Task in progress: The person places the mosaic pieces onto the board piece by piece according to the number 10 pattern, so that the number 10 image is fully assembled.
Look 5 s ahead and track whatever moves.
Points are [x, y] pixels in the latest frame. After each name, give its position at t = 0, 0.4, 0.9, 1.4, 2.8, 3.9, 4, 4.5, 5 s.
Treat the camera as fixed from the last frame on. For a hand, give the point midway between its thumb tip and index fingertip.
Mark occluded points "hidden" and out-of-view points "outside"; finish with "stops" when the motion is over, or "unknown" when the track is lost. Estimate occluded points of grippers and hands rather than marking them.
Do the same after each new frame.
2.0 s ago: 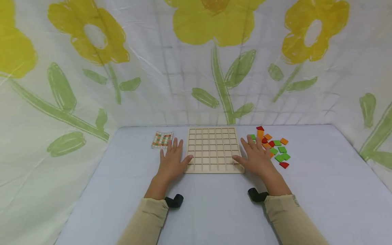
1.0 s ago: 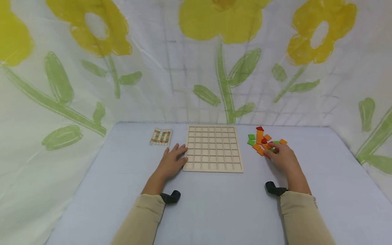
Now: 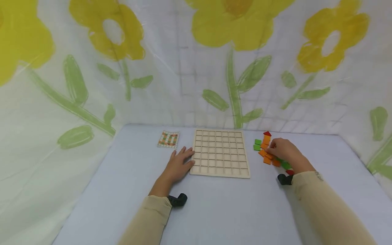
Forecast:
red quarter-circle tile: [269, 146] [253, 141] [235, 135] [232, 138] stops
green square tile: [257, 148] [257, 148] hidden hidden [256, 148] [241, 142] [237, 143] [232, 144] [232, 145]
right hand: [266, 152] [257, 144] [232, 136] [230, 137] [254, 149] [240, 144] [235, 144] [232, 144] [231, 144]

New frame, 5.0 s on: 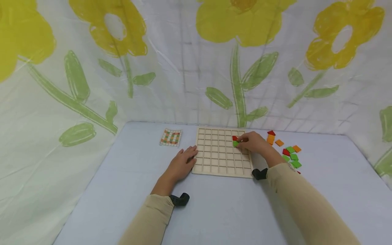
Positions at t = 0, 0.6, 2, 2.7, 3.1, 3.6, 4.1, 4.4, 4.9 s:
orange square tile: [265, 154] [265, 154] [247, 145] [236, 150] stops
green square tile: [262, 140] [262, 140] [262, 140] [262, 140] [262, 140] [262, 141] [258, 146] [258, 146] [250, 146]
right hand: [234, 143] [258, 143] [247, 145] [236, 148] [238, 146] [257, 142] [256, 146] [256, 146] [248, 148]

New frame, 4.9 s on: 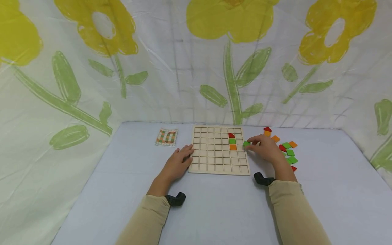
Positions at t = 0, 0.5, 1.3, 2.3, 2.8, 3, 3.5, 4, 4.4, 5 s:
green square tile: [246, 144] [234, 153] stops
red quarter-circle tile: [282, 148] [282, 148] [282, 148] [282, 146] [275, 145] [271, 141] [247, 148] [236, 159] stops
right hand: [244, 145] [232, 154] [234, 153] [277, 147] [271, 147] [266, 143] [245, 149] [236, 158] [234, 159] [241, 149]

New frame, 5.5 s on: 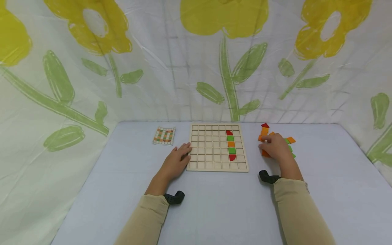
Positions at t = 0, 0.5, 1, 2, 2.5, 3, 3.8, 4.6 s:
orange square tile: [261, 139] [259, 140] [257, 143] [224, 157] stops
orange square tile: [264, 133] [264, 133] [264, 133] [264, 133] [264, 133] [263, 136] [261, 139] [257, 142]
right hand: [258, 141] [255, 142] [255, 143] [221, 158] [222, 158] [245, 141] [258, 140] [253, 142]

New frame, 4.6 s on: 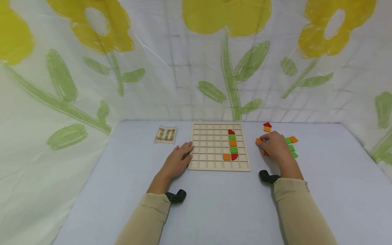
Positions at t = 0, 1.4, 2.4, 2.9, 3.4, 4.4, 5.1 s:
orange square tile: [258, 142] [224, 132] stops
red quarter-circle tile: [268, 125] [268, 125] [258, 130] [247, 128] [224, 130] [216, 132] [217, 133]
right hand: [255, 141] [223, 130] [257, 132] [243, 131] [222, 130] [214, 132] [245, 127]

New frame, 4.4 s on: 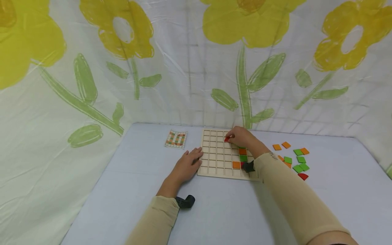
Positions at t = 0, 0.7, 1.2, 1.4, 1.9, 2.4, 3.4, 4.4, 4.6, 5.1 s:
green square tile: [298, 152] [298, 152] [298, 152] [298, 152] [295, 151] [291, 151] [228, 144] stops
right hand: [224, 138] [256, 135] [283, 142] [290, 145] [292, 152] [288, 152] [226, 144] [241, 141] [258, 140] [276, 146]

